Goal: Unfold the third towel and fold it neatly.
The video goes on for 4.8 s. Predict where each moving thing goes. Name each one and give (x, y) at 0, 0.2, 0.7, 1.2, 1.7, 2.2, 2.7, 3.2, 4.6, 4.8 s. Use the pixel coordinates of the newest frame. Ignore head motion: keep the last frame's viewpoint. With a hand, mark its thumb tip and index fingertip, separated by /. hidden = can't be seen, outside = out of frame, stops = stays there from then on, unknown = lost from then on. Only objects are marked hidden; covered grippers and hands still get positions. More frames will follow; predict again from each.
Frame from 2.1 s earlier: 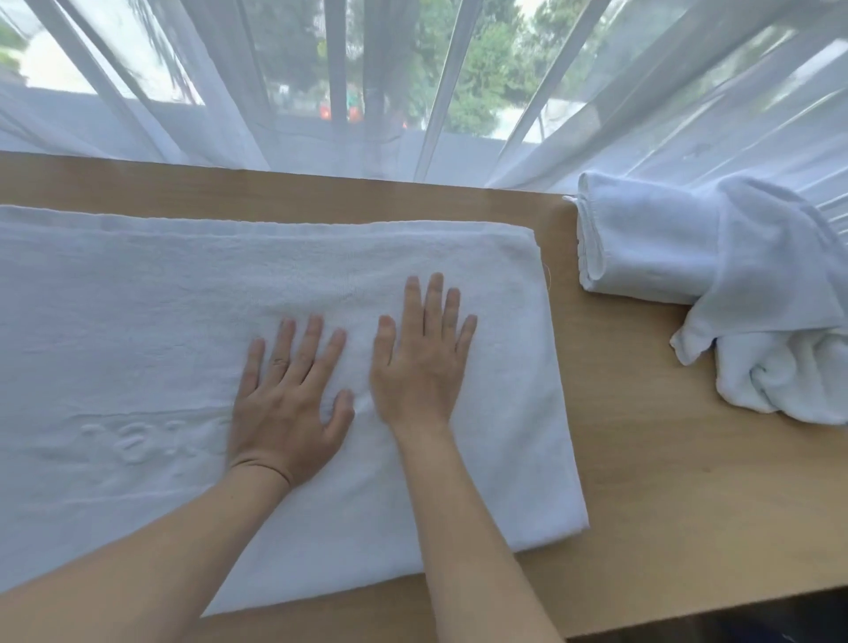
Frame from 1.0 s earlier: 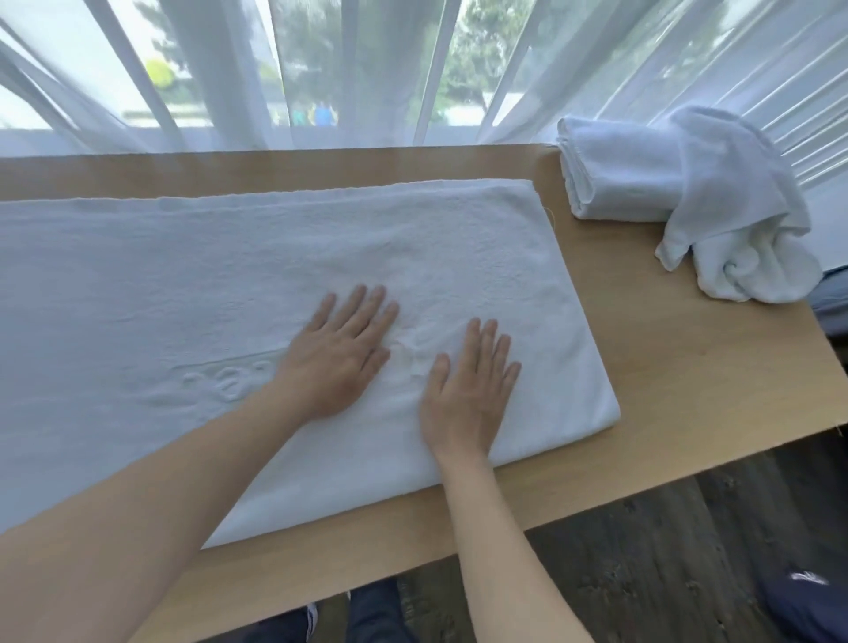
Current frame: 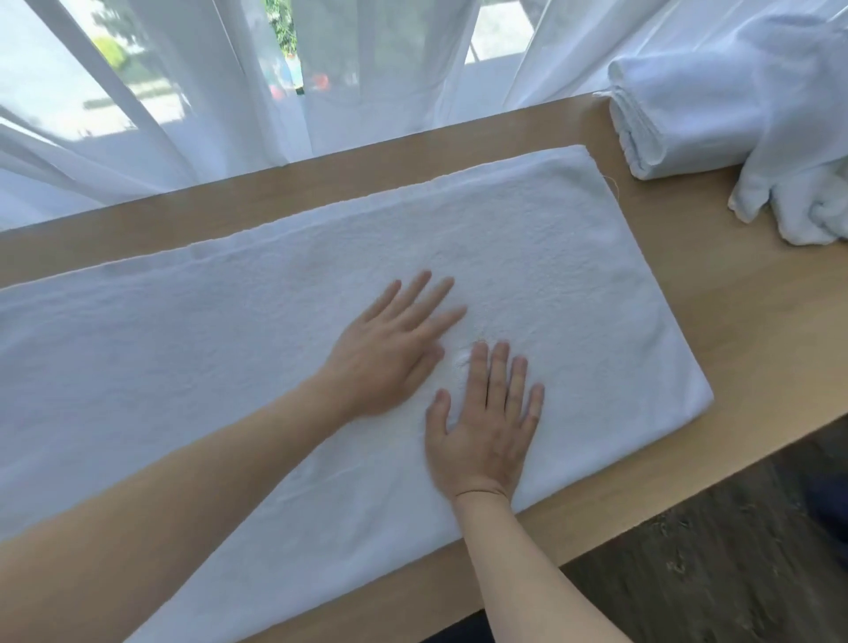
large white embossed bath towel: (252, 378) (255, 421) (306, 395) (384, 302) (462, 249) (461, 240) (456, 370) (246, 429) (118, 491) (116, 486)
left hand: (435, 345)/(451, 304) (419, 318)/(433, 268) (415, 238)/(423, 196) (570, 258)/(568, 208) (622, 206)/(595, 158) (610, 178)/(560, 171) (551, 171)/(522, 188) (139, 223)/(146, 219) outside outside
right hand: (449, 394)/(490, 348) (450, 393)/(491, 348) (452, 393)/(490, 348) (557, 356)/(563, 327) (654, 338)/(661, 354) (623, 324)/(614, 337) (513, 353)/(521, 364) (164, 593)/(216, 552) (170, 548)/(182, 474) (167, 557)/(178, 476)

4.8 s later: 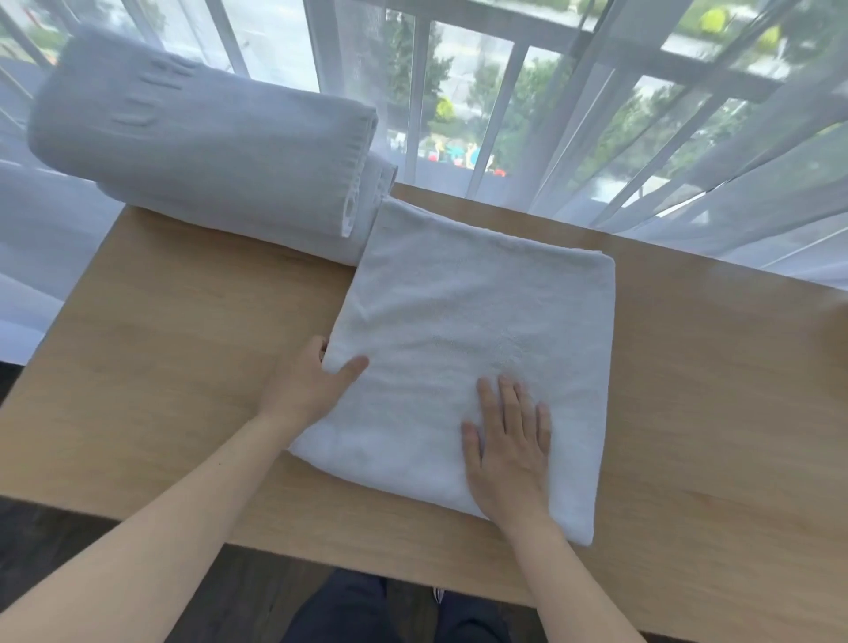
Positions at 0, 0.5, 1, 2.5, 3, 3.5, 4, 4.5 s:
large white embossed bath towel: (466, 361) (468, 355) (479, 356) (513, 359) (527, 365) (521, 365) (518, 362) (512, 366)
left hand: (363, 349)/(341, 360) (386, 361)/(375, 333) (492, 296)/(498, 261) (482, 351)/(488, 308) (529, 263)/(532, 228) (513, 381)/(515, 340) (467, 383)/(476, 337) (483, 360)/(474, 313)
right hand: (471, 422)/(489, 379) (514, 401)/(550, 365) (518, 403)/(547, 366) (533, 433)/(571, 417) unknown

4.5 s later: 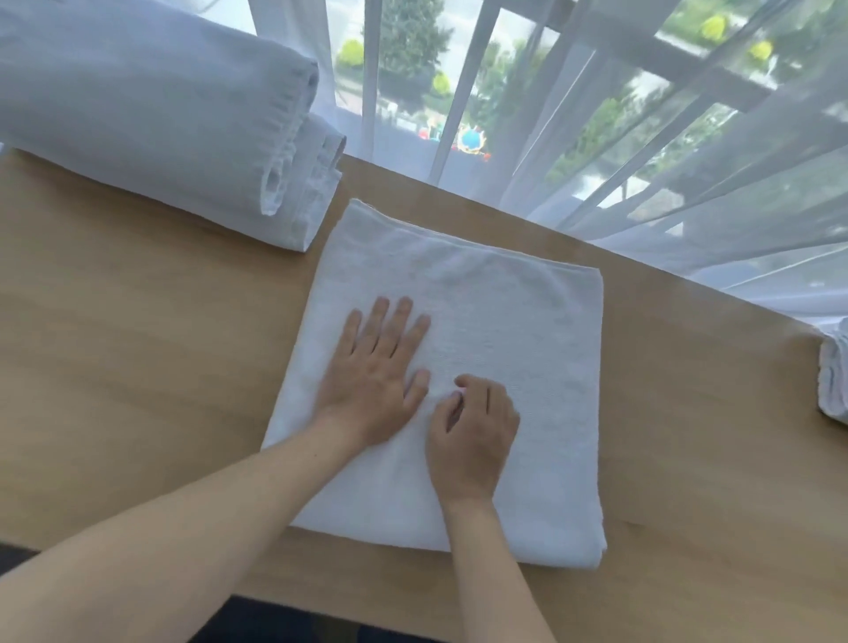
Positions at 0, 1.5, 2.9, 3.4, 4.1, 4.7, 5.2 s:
large white embossed bath towel: (450, 378) (450, 366) (451, 373) (446, 375) (441, 381) (474, 343) (474, 302)
left hand: (419, 369)/(417, 315) (422, 363)/(439, 334) (377, 441)/(380, 382) (379, 443)/(384, 381) (336, 512)/(375, 471) (447, 341)/(407, 333) (446, 209)/(419, 221)
right hand: (458, 399)/(459, 386) (427, 406)/(466, 371) (434, 417)/(468, 378) (539, 466)/(576, 430) (447, 531)/(465, 466) (538, 392)/(545, 383) (509, 245)/(520, 256)

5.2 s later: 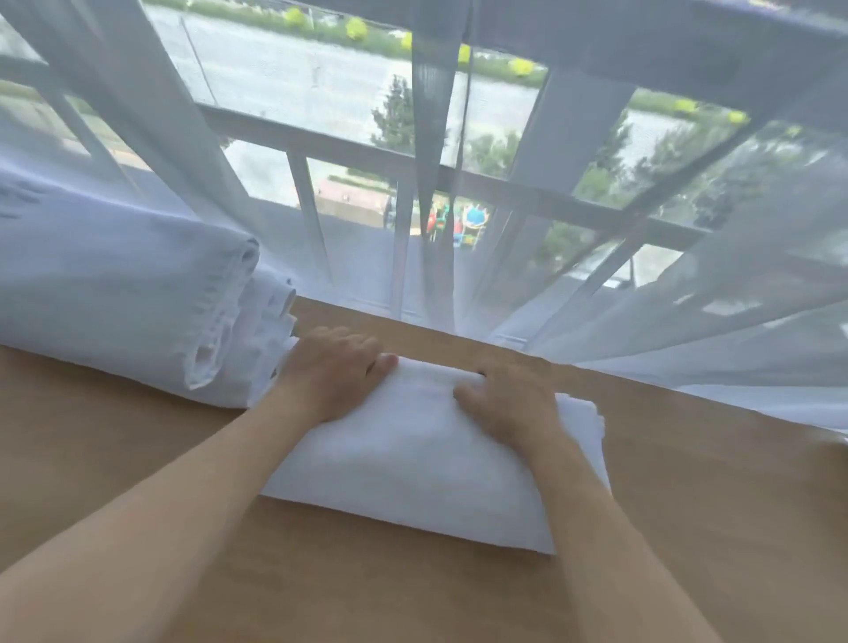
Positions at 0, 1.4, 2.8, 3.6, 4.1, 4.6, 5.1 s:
large white embossed bath towel: (431, 451) (425, 434) (436, 461) (98, 305) (124, 262) (130, 260) (107, 254)
left hand: (392, 355)/(371, 363) (397, 383)/(382, 331) (325, 385)/(310, 371) outside outside outside outside
right hand: (463, 385)/(478, 393) (490, 407)/(517, 371) (579, 434)/(611, 448) (135, 182)/(264, 246) (170, 169)/(252, 221) (194, 175)/(264, 223) (137, 153)/(198, 144)

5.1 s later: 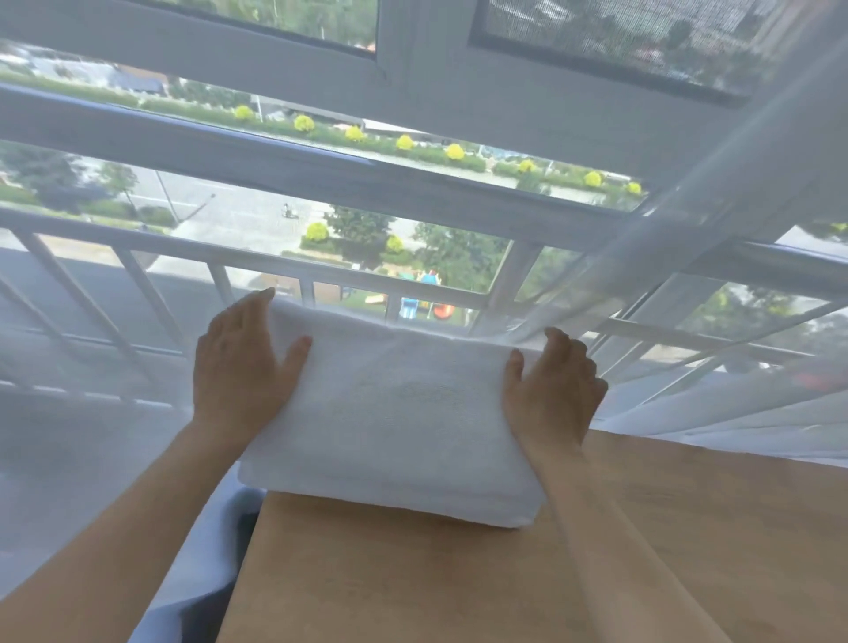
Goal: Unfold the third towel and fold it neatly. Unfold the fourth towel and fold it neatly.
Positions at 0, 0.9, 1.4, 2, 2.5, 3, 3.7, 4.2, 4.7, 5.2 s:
large white embossed bath towel: (398, 404) (658, 490) stops
left hand: (304, 334)/(270, 297) (412, 377)/(405, 333) (601, 555)/(579, 487) outside outside outside outside outside outside outside
right hand: (523, 348)/(549, 335) (500, 405)/(514, 366) (648, 562)/(642, 516) outside outside outside outside outside outside outside

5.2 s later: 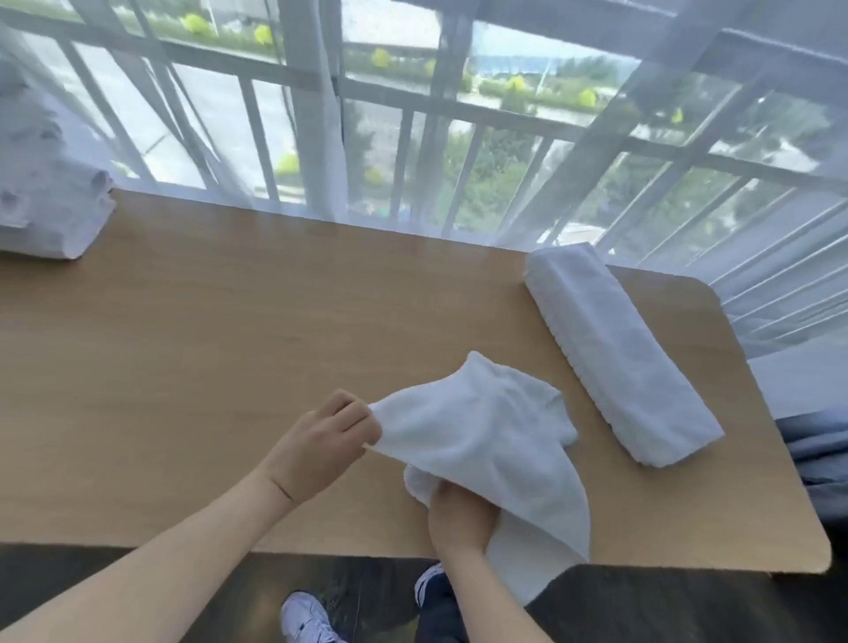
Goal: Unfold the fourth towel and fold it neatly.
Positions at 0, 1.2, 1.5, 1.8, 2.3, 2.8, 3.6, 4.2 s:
crumpled white hand towel: (497, 451) (352, 334) (339, 339) (314, 350) (314, 356) (319, 338) (301, 352) (283, 347)
left hand: (344, 431)/(363, 444) (241, 367)/(221, 340) (210, 350)/(221, 352) (166, 332)/(159, 346) (168, 285)/(148, 286) (185, 360)/(198, 349) (168, 392)/(198, 339) (128, 344)/(140, 341)
right hand: (479, 458)/(505, 447) (318, 343)/(332, 332) (257, 374)/(274, 341) (246, 383)/(241, 345) (336, 366)/(329, 361) (256, 361)/(257, 334) (210, 373)/(251, 343) (138, 370)/(177, 332)

